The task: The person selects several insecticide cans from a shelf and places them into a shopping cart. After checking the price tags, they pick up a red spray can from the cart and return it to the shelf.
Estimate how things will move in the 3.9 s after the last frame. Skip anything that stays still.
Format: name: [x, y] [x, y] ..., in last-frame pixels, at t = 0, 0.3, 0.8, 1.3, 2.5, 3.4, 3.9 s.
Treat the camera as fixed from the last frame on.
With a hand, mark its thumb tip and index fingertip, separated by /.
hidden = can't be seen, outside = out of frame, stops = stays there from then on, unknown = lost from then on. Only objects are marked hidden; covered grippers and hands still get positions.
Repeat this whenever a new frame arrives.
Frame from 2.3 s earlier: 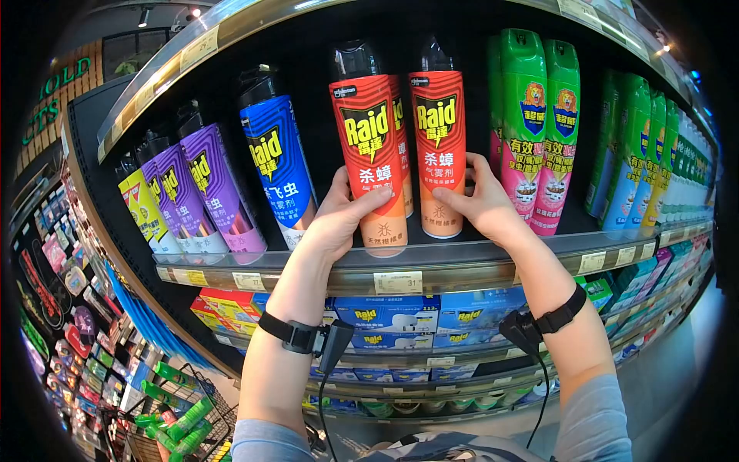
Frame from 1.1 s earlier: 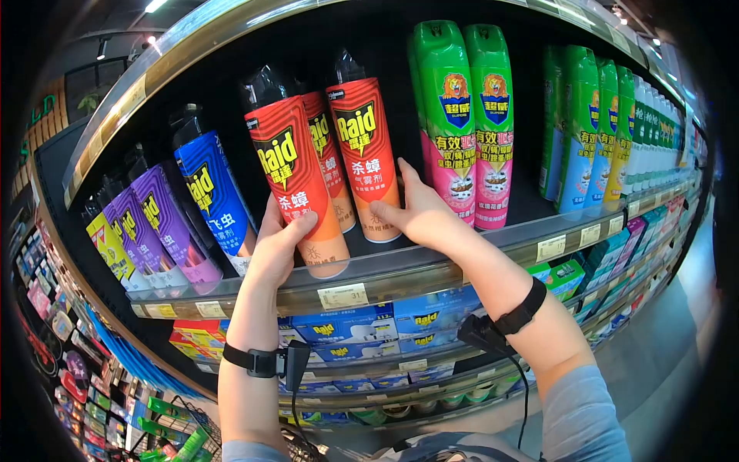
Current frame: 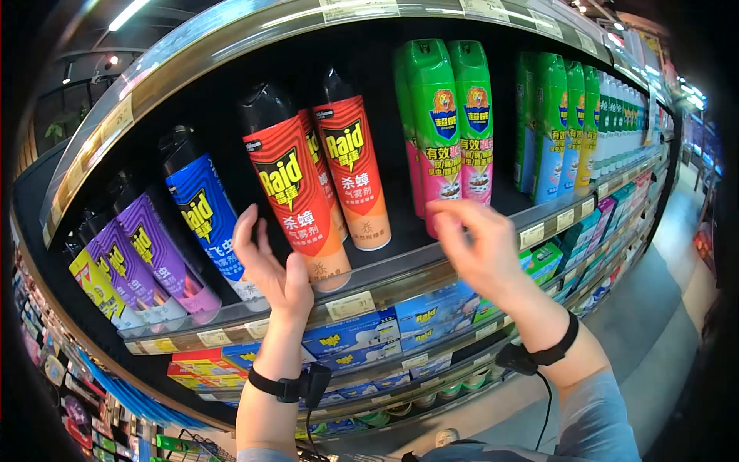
pair of green and pink spray cans: [455, 133] [455, 133] [448, 138] [448, 138] [427, 141] stops
left hand: [290, 250]/[248, 212] [390, 265]/[341, 184] [417, 143]/[421, 154] [418, 144]/[420, 158] [388, 157]/[401, 157] [428, 211]/[390, 177] [429, 213]/[386, 177]
right hand: [441, 222]/[438, 206] [522, 153]/[512, 147] [481, 136]/[451, 147] [471, 140]/[446, 147] [460, 144]/[431, 155] [455, 147]/[430, 154] [455, 145]/[425, 153]

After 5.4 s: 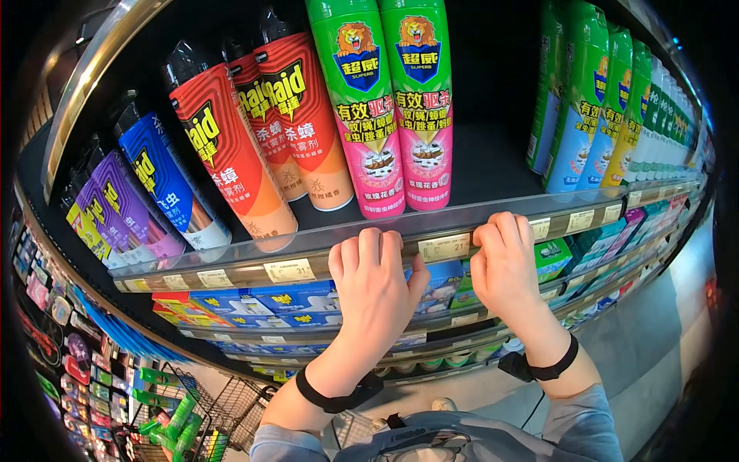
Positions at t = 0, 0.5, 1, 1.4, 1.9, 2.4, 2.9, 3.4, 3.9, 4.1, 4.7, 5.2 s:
price tag marked 21: [443, 247] [444, 247] [442, 248] [429, 251] [401, 255] [403, 253] stops
left hand: [412, 260]/[397, 245] [414, 261]/[400, 250] [394, 276]/[387, 254] [390, 281]/[385, 253] [375, 285]/[370, 250] [384, 286]/[390, 257] [391, 281]/[389, 253] [369, 293]/[365, 261] [366, 294]/[369, 264] [366, 291]/[360, 269] [502, 260]/[502, 235] [505, 245]/[507, 229]
right hand: [479, 255]/[478, 237] [482, 260]/[477, 232] [479, 262]/[469, 238] [459, 262]/[452, 240] [432, 267]/[424, 243] [444, 276]/[433, 245] [480, 297]/[474, 266] [449, 275]/[435, 241] [440, 271]/[430, 242] [452, 285]/[445, 249] [568, 245]/[570, 220] [563, 231]/[567, 219]

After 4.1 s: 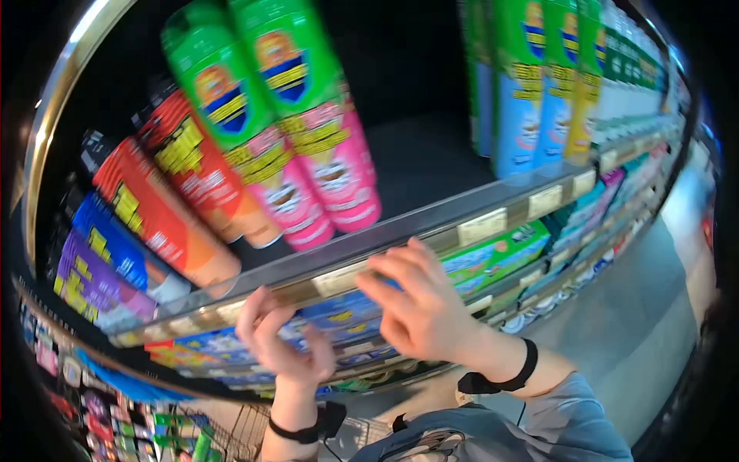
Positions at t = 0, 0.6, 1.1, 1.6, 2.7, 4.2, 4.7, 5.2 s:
pair of green and blue spray cans: [538, 79] [538, 79] [538, 79] [538, 79] [538, 79] [531, 67] stops
left hand: [303, 325]/[287, 308] [449, 268]/[442, 242] [448, 252]/[444, 235] [456, 248]/[450, 237] [449, 269]/[447, 248] [504, 59]/[477, 78] [488, 56]/[511, 67] [484, 54]/[509, 65]
right hand: [391, 308]/[369, 274] [531, 234]/[527, 206] [522, 220]/[523, 206] [521, 229]/[521, 213] [511, 235]/[502, 217] [583, 72]/[544, 67] [564, 72]/[526, 80] [578, 69]/[541, 69]

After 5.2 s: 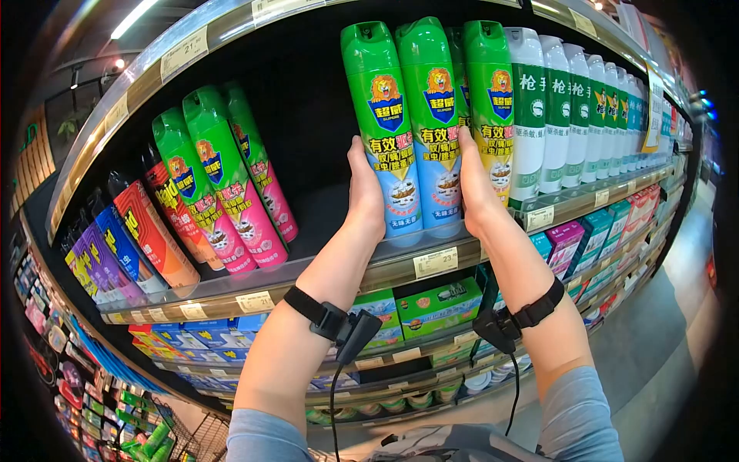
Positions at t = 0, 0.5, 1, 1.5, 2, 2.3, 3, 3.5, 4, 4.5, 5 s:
pair of green and blue spray cans: [412, 133] [410, 132] [401, 133] [375, 140] [367, 139] stops
green and yellow spray can: [493, 118] [493, 118] [493, 118] [493, 118] [493, 118] [493, 118] [493, 118] [482, 115] [448, 122] stops
left hand: [356, 134]/[398, 135] [352, 137]/[391, 141] [346, 136]/[387, 139] [318, 139]/[360, 144] [315, 144]/[352, 145] [315, 147]/[353, 143] [293, 166]/[312, 163] [309, 187]/[308, 171] [318, 187]/[312, 171] [339, 188]/[325, 174] [348, 192]/[342, 176]
right hand: [464, 126]/[448, 132] [460, 119]/[442, 127] [449, 120]/[422, 130] [426, 123]/[390, 140] [420, 128]/[391, 141] [417, 129]/[384, 139] [477, 163]/[518, 125] [473, 158]/[512, 126] [437, 162]/[476, 123] [437, 183]/[467, 159] [439, 186]/[472, 155]

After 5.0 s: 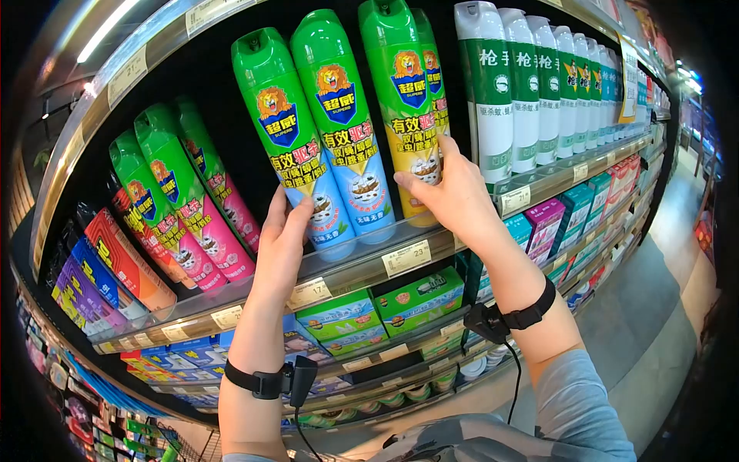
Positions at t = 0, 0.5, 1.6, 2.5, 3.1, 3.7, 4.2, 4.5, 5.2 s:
price tag marked 23: [406, 258] [406, 258] [406, 258] [405, 258] [406, 258] [406, 258] [376, 266] [375, 267] [362, 273]
left hand: [303, 195]/[299, 179] [321, 203]/[299, 177] [381, 282]/[363, 267] [381, 276]/[365, 269] [382, 284]/[369, 266] [389, 288]/[376, 267] [387, 299]/[373, 271] [387, 302]/[374, 271] [392, 309]/[374, 271]
right hand: [401, 178]/[435, 140] [444, 194]/[459, 162] [442, 248]/[436, 236] [438, 250]/[432, 239] [439, 250]/[434, 239] [444, 251]/[436, 241] [414, 270]/[400, 259] [417, 268]/[402, 257] [406, 277]/[389, 263]

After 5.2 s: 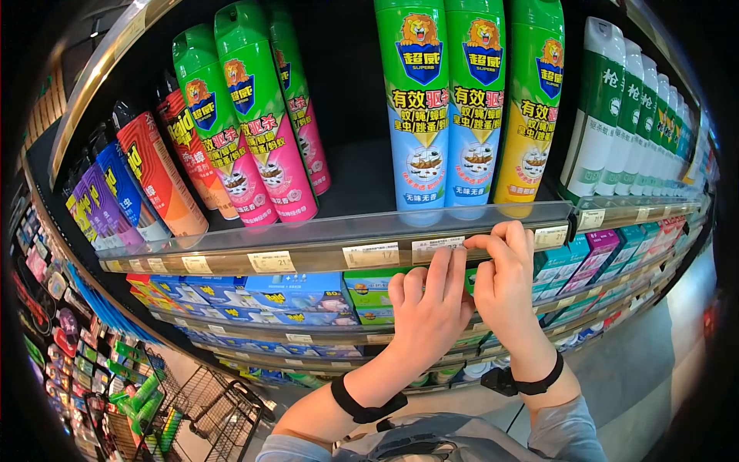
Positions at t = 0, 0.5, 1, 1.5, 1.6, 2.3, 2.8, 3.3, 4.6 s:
price tag marked 17: [371, 255] [371, 255] [371, 255] [371, 255] [371, 255] [353, 254] [354, 255] stops
left hand: [458, 294]/[459, 250] [459, 286]/[458, 243] [337, 281]/[322, 249] [346, 281]/[326, 258] [345, 283]/[326, 259] [343, 285]/[326, 257] [342, 281]/[326, 251] [336, 279]/[326, 252] [338, 287]/[317, 258]
right hand: [487, 264]/[475, 246] [492, 266]/[481, 247] [492, 267]/[481, 247] [437, 277]/[421, 248] [425, 273]/[408, 245] [402, 274]/[387, 246] [408, 279]/[392, 252] [493, 301]/[478, 285] [547, 273]/[545, 250]

